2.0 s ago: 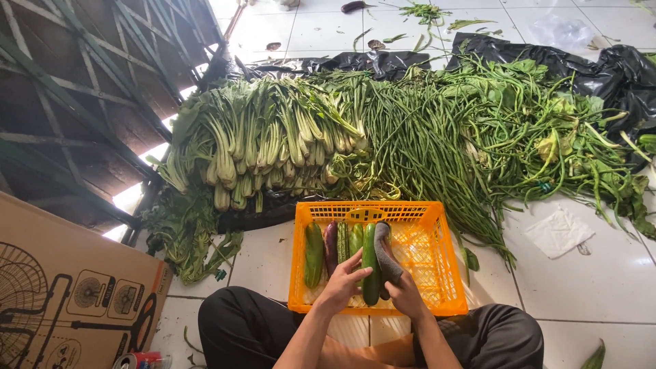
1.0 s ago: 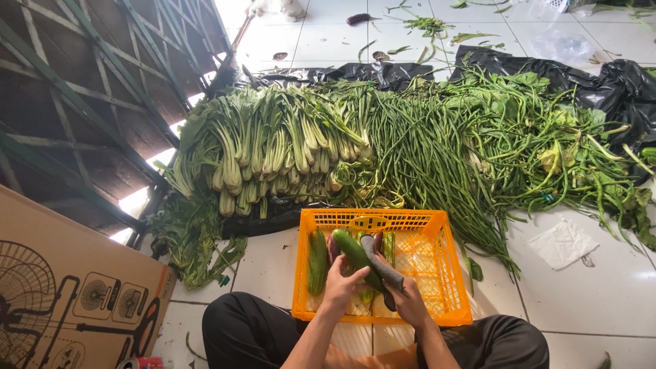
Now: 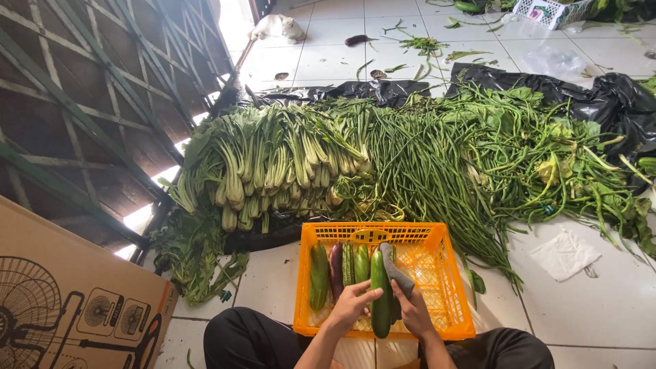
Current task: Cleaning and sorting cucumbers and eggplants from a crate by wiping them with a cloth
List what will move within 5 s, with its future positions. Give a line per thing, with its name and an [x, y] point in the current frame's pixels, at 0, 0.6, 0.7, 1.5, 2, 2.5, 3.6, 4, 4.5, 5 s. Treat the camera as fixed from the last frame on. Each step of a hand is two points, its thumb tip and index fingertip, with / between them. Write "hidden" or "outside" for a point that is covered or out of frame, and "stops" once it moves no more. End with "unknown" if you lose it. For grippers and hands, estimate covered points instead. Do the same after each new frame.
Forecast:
green cucumber: [380, 293] [370, 290] [372, 290] [381, 287] [381, 284] [383, 292] [373, 286] [371, 282] [363, 269] [373, 279]
left hand: [378, 292]/[385, 286] [366, 281]/[372, 290] [369, 283]/[376, 290] [378, 286]/[378, 268] [377, 285]/[378, 264] [381, 292]/[387, 275] [373, 286]/[375, 267] [373, 283]/[370, 263] [360, 271]/[350, 255] [372, 278]/[367, 261]
right hand: [393, 287]/[385, 285] [393, 294]/[386, 283] [394, 295]/[385, 283] [385, 286]/[381, 264] [389, 286]/[384, 265] [396, 278]/[395, 259] [390, 282]/[385, 267] [392, 289]/[385, 276] [386, 288]/[379, 285] [382, 285]/[375, 268]

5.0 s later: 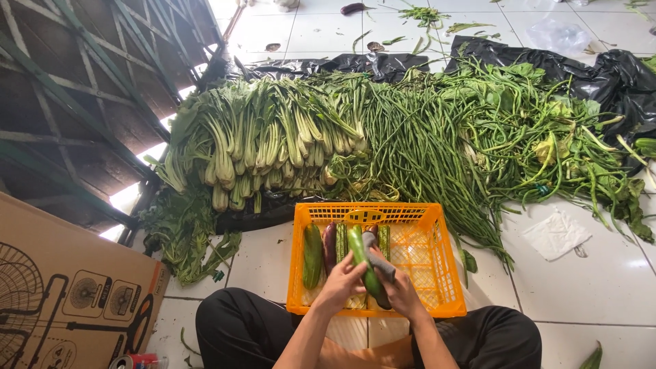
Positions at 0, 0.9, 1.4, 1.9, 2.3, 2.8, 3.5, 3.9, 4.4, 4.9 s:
green cucumber: [365, 265] [373, 278] [367, 267] [374, 278] [364, 268] [354, 256] [367, 278] [371, 279] [357, 263] [351, 261]
gray cloth: [378, 261] [397, 258] [385, 260] [392, 259] [383, 261] [383, 273] [388, 255] [400, 258] [381, 265] [377, 271]
left hand: [364, 264]/[360, 247] [367, 279]/[379, 261] [365, 270]/[365, 250] [372, 280]/[374, 254] [362, 266]/[361, 250] [354, 259]/[353, 240] [369, 273]/[370, 254] [371, 278]/[378, 258] [358, 261]/[361, 245] [350, 256]/[354, 242]
right hand: [374, 271]/[368, 254] [391, 261]/[389, 246] [383, 266]/[376, 251] [383, 267]/[382, 249] [382, 272]/[376, 256] [382, 276]/[373, 265] [386, 268]/[383, 255] [397, 262]/[391, 251] [382, 271]/[376, 257] [382, 276]/[377, 264]

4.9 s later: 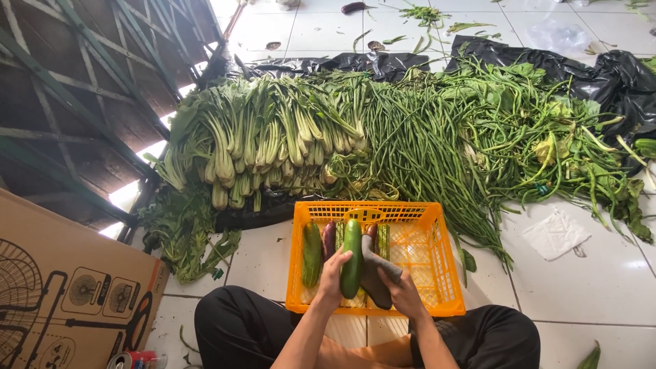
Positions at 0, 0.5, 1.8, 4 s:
green cucumber: [351, 259] [359, 268] [369, 279] [383, 284]
gray cloth: [376, 270] [389, 268] [397, 255] [370, 261]
left hand: [349, 255]/[353, 241] [359, 266]/[367, 250] [369, 273]/[378, 259] unknown
right hand: [381, 275]/[376, 263] [396, 262]/[388, 258] [394, 265]/[388, 251] [397, 260]/[384, 267]

